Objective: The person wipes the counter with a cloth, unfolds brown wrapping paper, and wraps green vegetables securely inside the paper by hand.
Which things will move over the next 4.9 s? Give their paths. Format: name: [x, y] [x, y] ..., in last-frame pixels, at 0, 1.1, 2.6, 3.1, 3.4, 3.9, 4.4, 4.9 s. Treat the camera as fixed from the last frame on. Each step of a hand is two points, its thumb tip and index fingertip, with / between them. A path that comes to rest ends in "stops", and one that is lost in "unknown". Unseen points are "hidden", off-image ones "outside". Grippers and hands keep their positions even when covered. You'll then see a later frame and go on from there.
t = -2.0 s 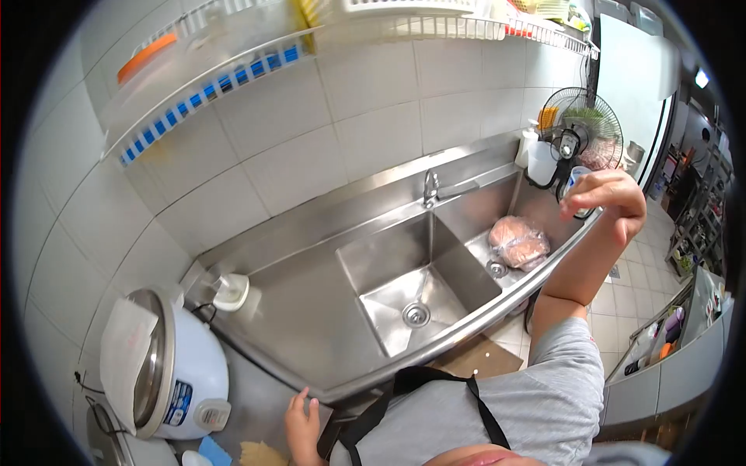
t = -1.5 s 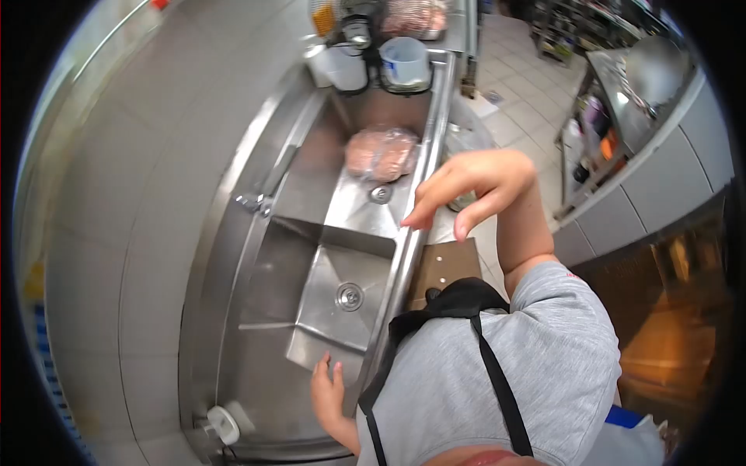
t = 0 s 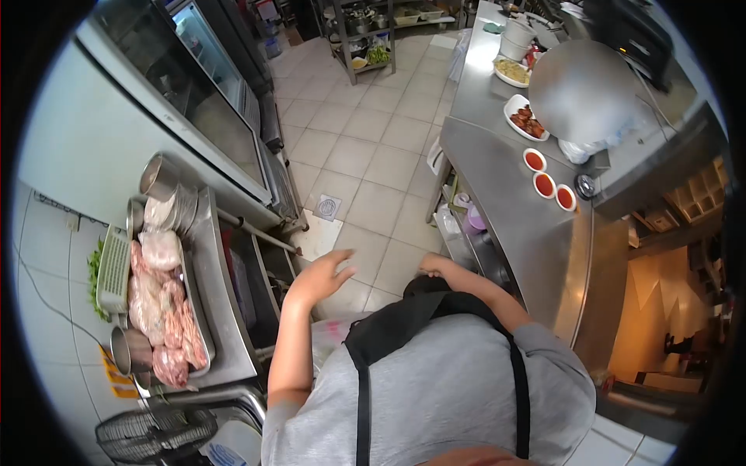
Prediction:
brown wrapping paper sheets: hidden hidden hidden hidden hidden hidden [460, 91] [446, 85]
left hand: [354, 270]/[350, 252] [293, 103]/[292, 108] [362, 82]/[360, 85] [366, 76]/[364, 79] [370, 81]/[368, 84] [376, 78]/[374, 81] [435, 82]/[443, 85] [429, 78]/[440, 81]
right hand: [416, 268]/[424, 272] [447, 107]/[452, 112] [487, 130]/[491, 137] [490, 136]/[494, 144] [489, 139]/[493, 146] [481, 133]/[485, 139] [444, 92]/[455, 91] [439, 99]/[442, 107]

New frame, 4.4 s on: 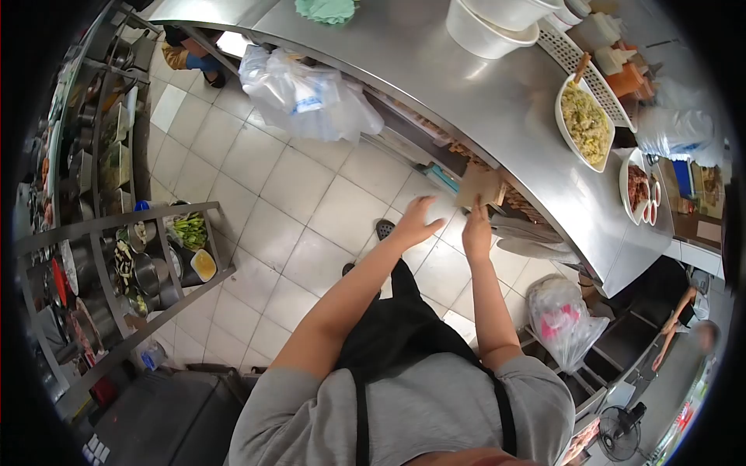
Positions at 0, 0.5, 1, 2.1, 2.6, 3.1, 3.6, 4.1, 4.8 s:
brown wrapping paper sheets: [479, 186] [457, 205] [421, 253] [347, 256] [233, 320] [254, 425] [195, 398] [153, 323] [197, 385]
left hand: [441, 223]/[433, 200] [424, 230]/[440, 211] [392, 316]/[392, 278] [341, 268]/[342, 247] [211, 339]/[212, 327] [234, 431]/[234, 436] [184, 409]/[175, 413] [139, 343]/[137, 341] [170, 370]/[168, 361]
right hand: [470, 216]/[476, 194] [477, 229]/[475, 220] [430, 244]/[428, 234] [398, 270]/[394, 265] [339, 271]/[319, 265] [251, 415]/[236, 404] [193, 385]/[192, 376] [176, 319]/[172, 303] [241, 385]/[238, 372]

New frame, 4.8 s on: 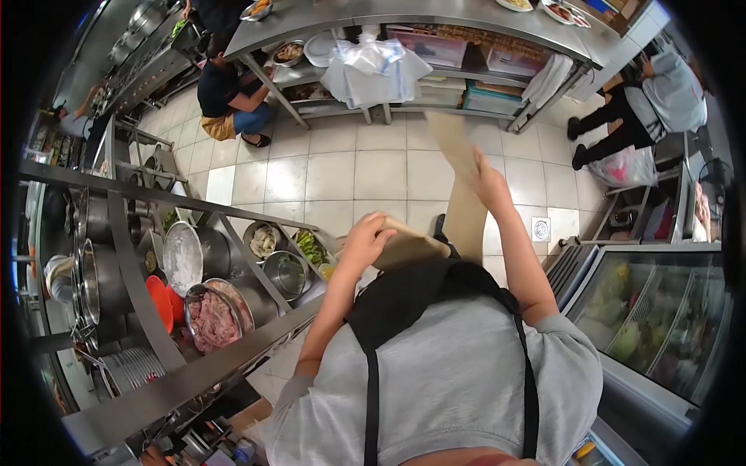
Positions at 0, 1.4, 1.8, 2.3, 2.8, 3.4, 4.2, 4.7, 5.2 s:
brown wrapping paper sheets: [431, 233] [506, 78] [488, 77] [469, 76] [525, 102] [571, 95] [559, 131] [553, 227] [564, 333]
left hand: [394, 232]/[388, 223] [431, 52]/[425, 52] [403, 48]/[393, 45] [408, 45]/[397, 41] [428, 50]/[415, 43] [550, 86]/[546, 83] [534, 126]/[534, 104] [543, 211]/[548, 209] [557, 332]/[558, 326]
right hand: [477, 174]/[471, 150] [519, 89]/[524, 94] [484, 52]/[486, 49] [479, 75]/[476, 71] [529, 116]/[524, 112] [584, 112]/[586, 104] [568, 146]/[569, 139] [559, 222]/[563, 207] [558, 330]/[559, 317]

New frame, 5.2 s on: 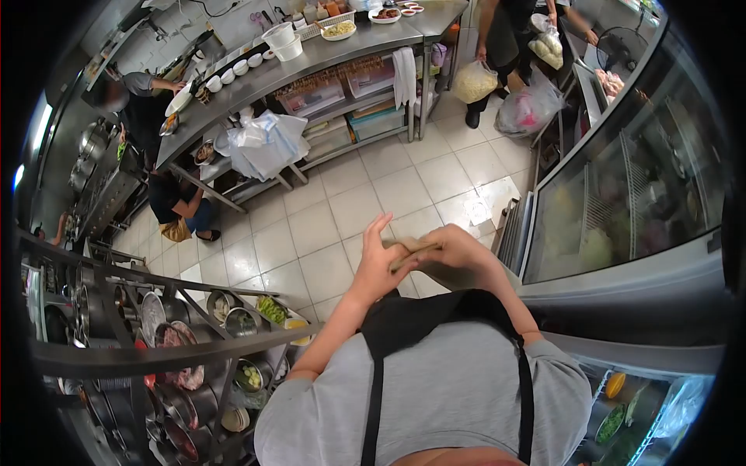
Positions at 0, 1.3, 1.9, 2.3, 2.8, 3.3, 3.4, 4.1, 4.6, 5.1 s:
brown wrapping paper sheets: [429, 259] [433, 399] outside outside outside outside outside outside [622, 388] [479, 109]
left hand: [414, 259]/[407, 252] [415, 390]/[414, 385] outside/[344, 450] unknown
right hand: [423, 259]/[418, 246] [429, 397]/[433, 393] outside outside outside unknown

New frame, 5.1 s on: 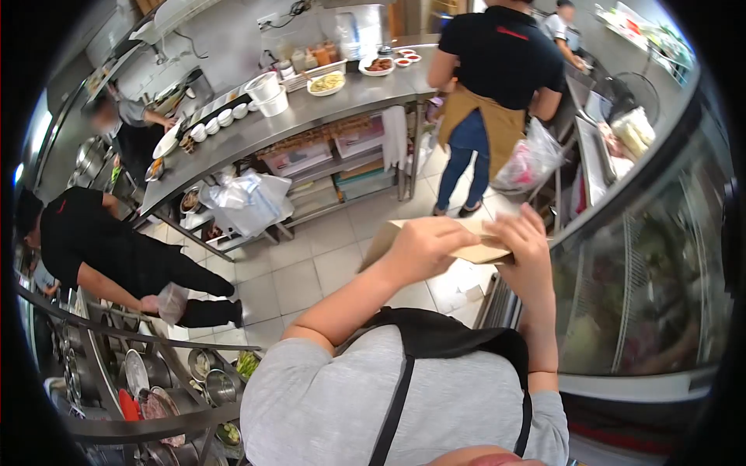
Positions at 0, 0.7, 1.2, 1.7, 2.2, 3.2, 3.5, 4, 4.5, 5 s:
brown wrapping paper sheets: [460, 245] [505, 157] [534, 149] [543, 119] [527, 98] [529, 127] [532, 127] [533, 127] [529, 129] [527, 130]
left hand: [451, 244]/[469, 236] [469, 137]/[456, 106] [515, 156]/[515, 153] [531, 108]/[534, 108] [515, 83]/[519, 84] [535, 124]/[531, 128] [528, 131]/[528, 130] [529, 131]/[527, 136] [528, 130]/[531, 131] [526, 135]/[527, 137]
right hand: [501, 251]/[500, 226] [518, 145]/[518, 141] [549, 136]/[546, 130] [574, 130]/[582, 117] [559, 133]/[563, 126] [540, 129]/[541, 127] [538, 120]/[540, 116] [533, 123]/[534, 116] [534, 127]/[536, 122] [530, 123]/[533, 117]

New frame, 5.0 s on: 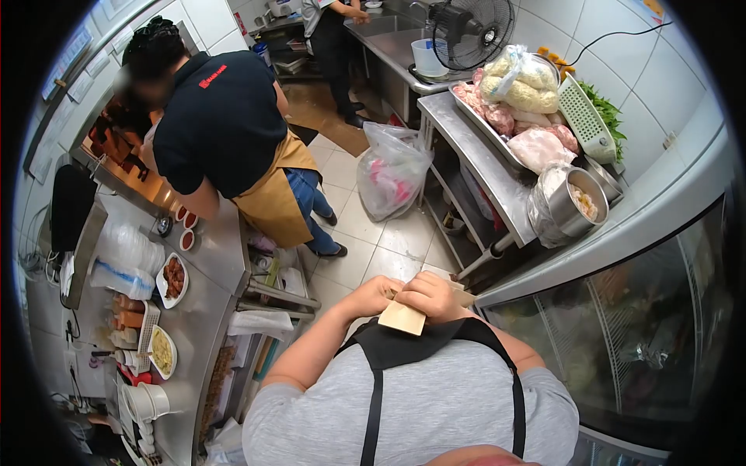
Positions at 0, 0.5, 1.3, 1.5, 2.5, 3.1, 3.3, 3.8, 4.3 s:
brown wrapping paper sheets: [403, 315] [412, 305] [392, 301] [407, 310] [390, 302] [400, 287] [427, 262] [414, 314] [423, 341]
left hand: [405, 308]/[407, 306] [404, 299]/[406, 295] [406, 296]/[405, 294] [408, 306]/[411, 305] [412, 307]/[422, 299] [422, 297]/[433, 291] [439, 307]/[440, 301] [444, 306]/[452, 299] [448, 319]/[448, 315]
right hand: [404, 310]/[401, 297] [423, 300]/[420, 292] [427, 292]/[425, 289] [430, 295]/[424, 291] [427, 295]/[422, 290] [429, 289]/[427, 285] [436, 291]/[433, 285] [458, 301]/[454, 295] [470, 311]/[464, 308]

